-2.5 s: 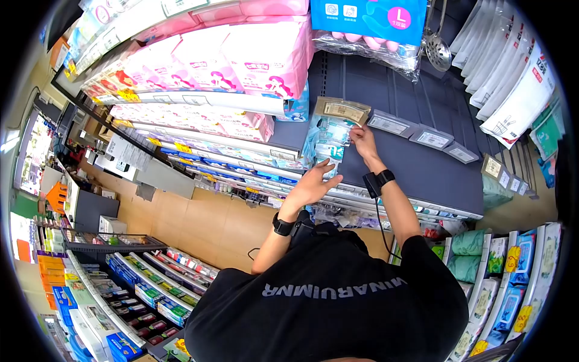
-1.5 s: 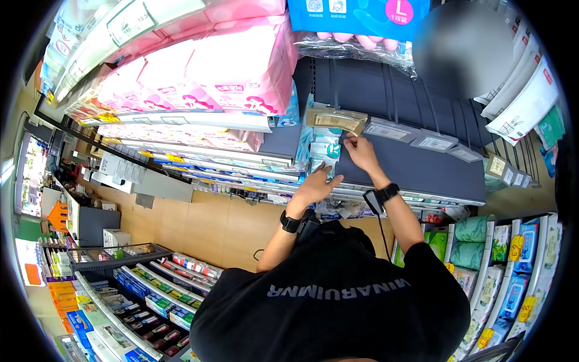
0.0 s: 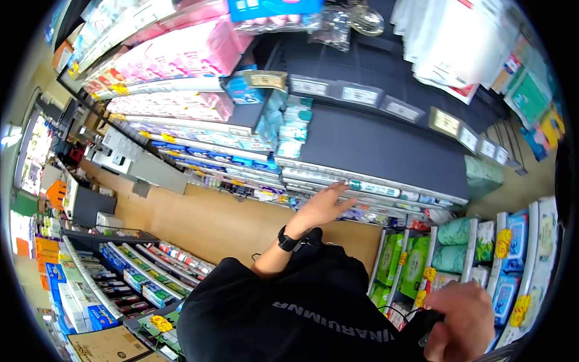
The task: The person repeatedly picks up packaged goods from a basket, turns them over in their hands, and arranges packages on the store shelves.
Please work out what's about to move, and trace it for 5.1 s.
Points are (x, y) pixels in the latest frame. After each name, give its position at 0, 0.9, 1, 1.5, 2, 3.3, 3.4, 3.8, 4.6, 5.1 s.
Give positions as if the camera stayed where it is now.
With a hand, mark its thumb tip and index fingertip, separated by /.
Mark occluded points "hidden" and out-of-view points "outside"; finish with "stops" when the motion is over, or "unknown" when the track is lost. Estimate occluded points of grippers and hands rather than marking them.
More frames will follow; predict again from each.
left hand: (355, 204)/(349, 188) (394, 273)/(400, 254) (396, 282)/(403, 264) (393, 340)/(404, 326) outside unknown
right hand: (419, 327)/(434, 299) (452, 320)/(465, 303) (447, 309)/(458, 292) (418, 361)/(434, 349) outside unknown

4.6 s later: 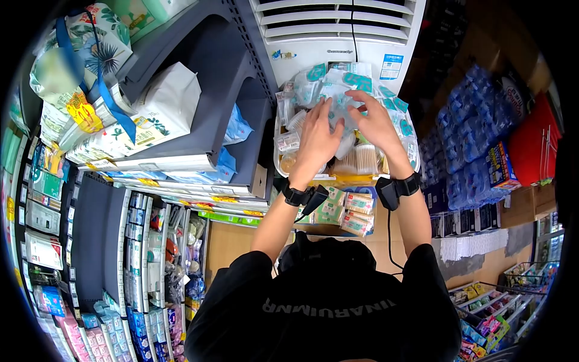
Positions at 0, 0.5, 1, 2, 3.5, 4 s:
white and teal floss pick packet: (342, 107) (347, 113) (348, 121) (263, 254) (239, 270) (239, 273)
left hand: (341, 121)/(328, 99) (350, 137)/(341, 113) (332, 138)/(326, 127) (227, 272)/(230, 263) (210, 285)/(212, 274) (211, 288)/(210, 283)
right hand: (350, 108)/(350, 95) (355, 111)/(353, 102) (370, 148)/(368, 140) (266, 281)/(273, 268) (237, 296)/(240, 285) (242, 297)/(248, 282)

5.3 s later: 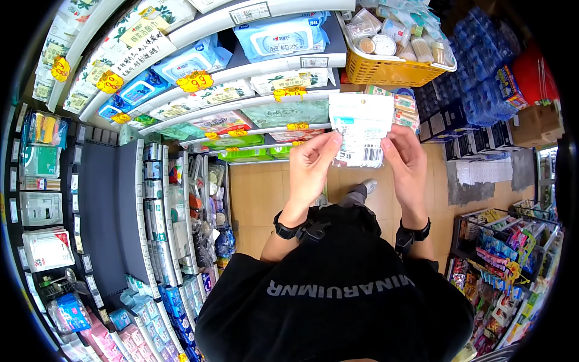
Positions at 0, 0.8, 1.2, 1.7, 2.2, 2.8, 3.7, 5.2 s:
white and teal floss pick packet: (360, 129) (359, 133) (360, 135) (365, 135) (369, 138) (366, 144) (364, 131) (311, 162)
left hand: (337, 138)/(341, 133) (331, 137)/(342, 135) (331, 136)/(346, 135) (340, 144)/(344, 137) (360, 158)/(357, 140) (367, 161)/(360, 136) (339, 146)/(341, 135) (288, 182)/(285, 174)
right hand: (384, 141)/(384, 131) (383, 141)/(381, 130) (387, 143)/(385, 133) (387, 149)/(387, 137) (388, 151)/(389, 132) (376, 159)/(372, 137) (382, 150)/(385, 134) (336, 173)/(336, 158)

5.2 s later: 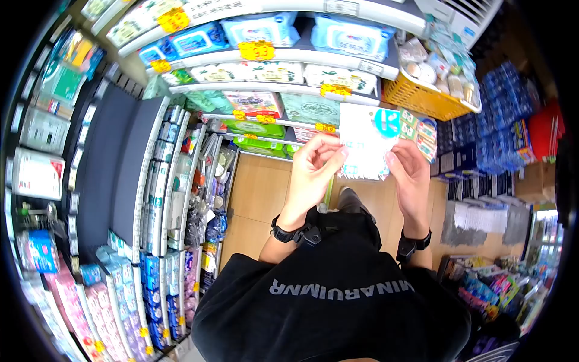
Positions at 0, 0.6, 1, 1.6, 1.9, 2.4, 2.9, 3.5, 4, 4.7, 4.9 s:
white and teal floss pick packet: (368, 141) (245, 180) (179, 215) (122, 218) (113, 222) (111, 236) (100, 247) (109, 244) (116, 247) stops
left hand: (346, 153)/(342, 146) (248, 191)/(245, 186) (193, 224)/(192, 220) (135, 227)/(136, 225) (127, 232)/(126, 232) (124, 243)/(123, 244) (112, 255)/(111, 257) (120, 247)/(120, 250) stops
right hand: (386, 157)/(389, 145) (286, 167)/(281, 154) (216, 193)/(212, 184) (143, 203)/(142, 198) (129, 211)/(127, 207) (123, 224)/(121, 221) (109, 235)/(108, 233) (113, 232)/(112, 230) (119, 237)/(119, 235) stops

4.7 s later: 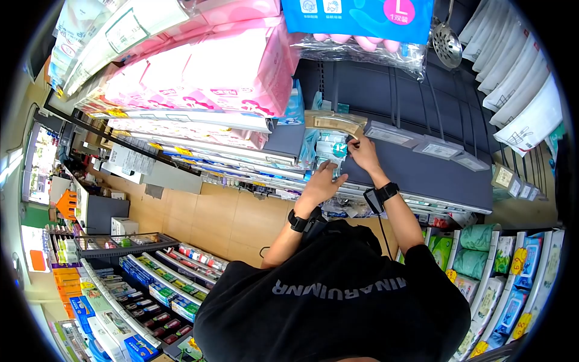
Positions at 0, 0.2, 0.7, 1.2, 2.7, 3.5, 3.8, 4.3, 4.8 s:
left hand: (346, 177)/(334, 166) (346, 176)/(334, 165) (345, 171)/(337, 161) (351, 179)/(354, 165) (382, 317)/(387, 307) outside outside outside outside
right hand: (349, 144)/(350, 144) (349, 141)/(352, 137) (356, 139)/(355, 135) (401, 167)/(387, 159) (429, 333)/(429, 319) outside outside outside unknown

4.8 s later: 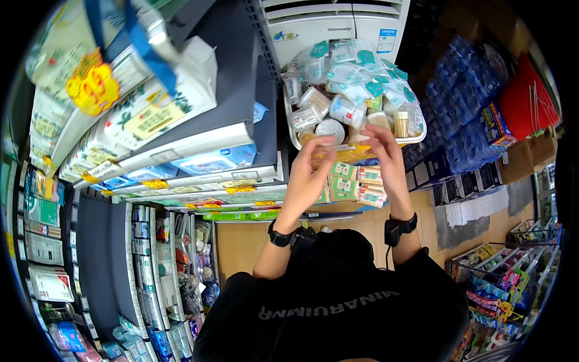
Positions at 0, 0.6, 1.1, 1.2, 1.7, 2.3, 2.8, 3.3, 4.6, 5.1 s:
white and teal floss pick packet: (364, 92) (364, 92) (360, 98) (361, 100) (366, 108) (378, 121) (379, 147) (379, 152) (380, 152) (385, 148)
left hand: (334, 154)/(333, 143) (353, 114)/(348, 99) (354, 112)/(349, 100) (355, 114)/(349, 103) (356, 121)/(351, 109) (355, 138)/(349, 132) (362, 145)/(361, 144) (362, 155)/(361, 155) (374, 165)/(374, 157) (371, 166)/(370, 149)
right hand: (373, 141)/(366, 129) (375, 117)/(373, 104) (370, 117)/(369, 103) (370, 117)/(370, 104) (374, 120)/(373, 112) (390, 139)/(396, 136) (398, 161)/(401, 154) (400, 168)/(406, 160) (383, 170)/(387, 155) (397, 167)/(400, 152)

